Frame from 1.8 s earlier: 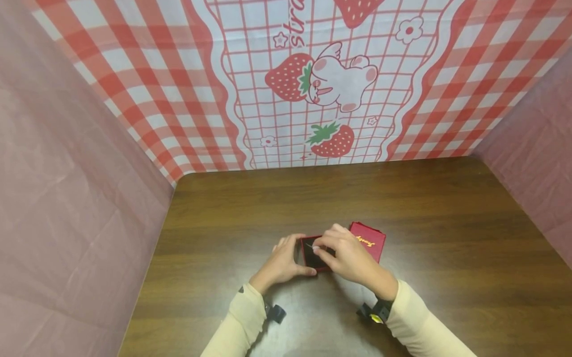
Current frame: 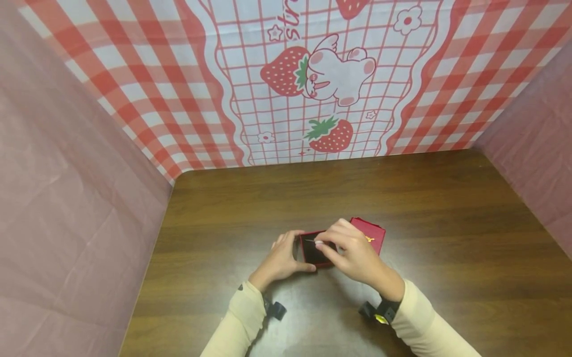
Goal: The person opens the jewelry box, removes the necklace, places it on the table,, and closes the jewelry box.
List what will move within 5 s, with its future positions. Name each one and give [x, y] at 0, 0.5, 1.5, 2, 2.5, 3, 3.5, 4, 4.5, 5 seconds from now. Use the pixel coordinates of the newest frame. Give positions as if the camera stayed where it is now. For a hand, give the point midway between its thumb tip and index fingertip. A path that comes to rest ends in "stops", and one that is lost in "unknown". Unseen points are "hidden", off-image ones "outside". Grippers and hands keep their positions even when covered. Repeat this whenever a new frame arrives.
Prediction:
thin chain necklace with pendant: [315, 242] [314, 241] [312, 238] [317, 227] [319, 225] [323, 224] [323, 223] [323, 225] [321, 231] [318, 238]
right hand: [321, 243] [321, 242] [318, 237] [322, 226] [322, 223] [325, 220] [325, 220] [326, 221] [325, 223] [323, 229]

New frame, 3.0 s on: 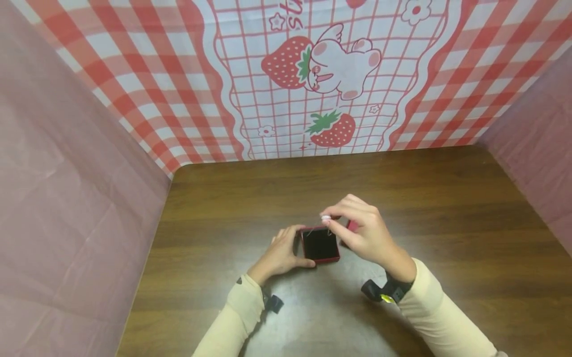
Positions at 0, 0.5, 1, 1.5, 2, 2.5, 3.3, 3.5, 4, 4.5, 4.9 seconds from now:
thin chain necklace with pendant: [324, 222] [325, 221] [324, 223] [322, 229] [319, 236] [319, 241] [322, 244] [324, 245] [324, 244] [324, 242] [325, 238]
red jewelry box base: [320, 246] [318, 246] [321, 248] [322, 259] stops
left hand: [315, 244] [314, 243] [312, 239] [312, 239] [313, 238] [312, 240] [311, 239] [311, 239] [312, 239] [310, 234] [310, 231]
right hand: [327, 219] [327, 219] [328, 219] [327, 221] [324, 227] [324, 232] [328, 234] [329, 234] [329, 234] [330, 231] [331, 229]

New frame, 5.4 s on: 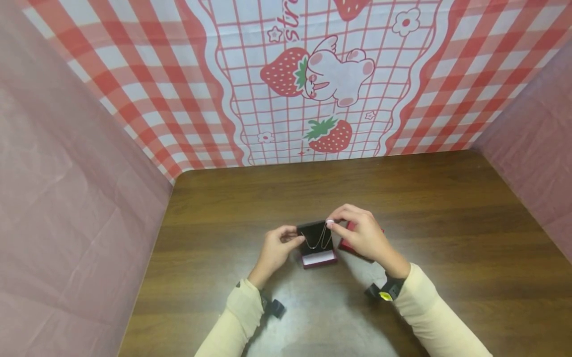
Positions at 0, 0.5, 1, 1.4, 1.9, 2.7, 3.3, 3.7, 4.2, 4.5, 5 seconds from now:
thin chain necklace with pendant: [324, 234] [325, 228] [324, 218] [321, 209] [316, 200] [323, 193] [339, 185] [344, 185] [350, 185] [359, 183] [362, 171]
black square foam insert: [316, 238] [314, 239] [314, 239] [314, 241] [315, 242] [319, 250] [320, 253] [321, 253] [323, 255] [322, 257] [316, 245]
left hand: [307, 234] [307, 235] [307, 236] [307, 235] [307, 236] [312, 244] [312, 245] [314, 245] [316, 247] [314, 248] [307, 240]
right hand: [332, 224] [331, 217] [329, 208] [326, 198] [324, 191] [333, 171] [352, 159] [357, 157] [364, 153] [375, 152] [372, 152]

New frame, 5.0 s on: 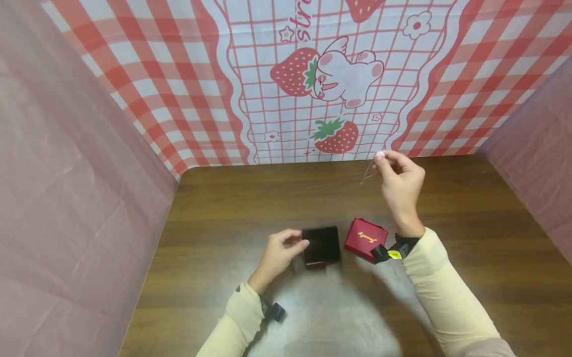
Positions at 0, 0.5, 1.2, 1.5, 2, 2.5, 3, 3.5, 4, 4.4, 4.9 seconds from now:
thin chain necklace with pendant: [370, 172] [363, 178] [364, 182] [365, 182] [367, 184] [369, 180] [342, 169] [337, 206] [337, 218] [338, 222] [338, 225]
black square foam insert: [321, 245] [316, 240] stops
right hand: [380, 154] [369, 163] [373, 165] [376, 166] [375, 169] [375, 164] [353, 151] [347, 202] [346, 228] [347, 242] [346, 250]

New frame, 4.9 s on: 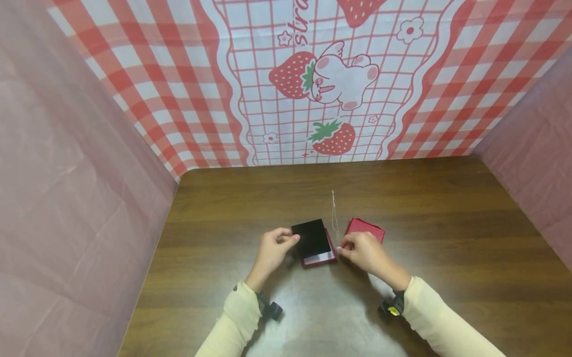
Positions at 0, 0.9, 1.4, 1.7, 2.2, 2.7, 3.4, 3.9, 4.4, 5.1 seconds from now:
right hand: [344, 249] [345, 264] [346, 268] [346, 270] [342, 268] [343, 262] [343, 258] [339, 244] [335, 242] [333, 244]

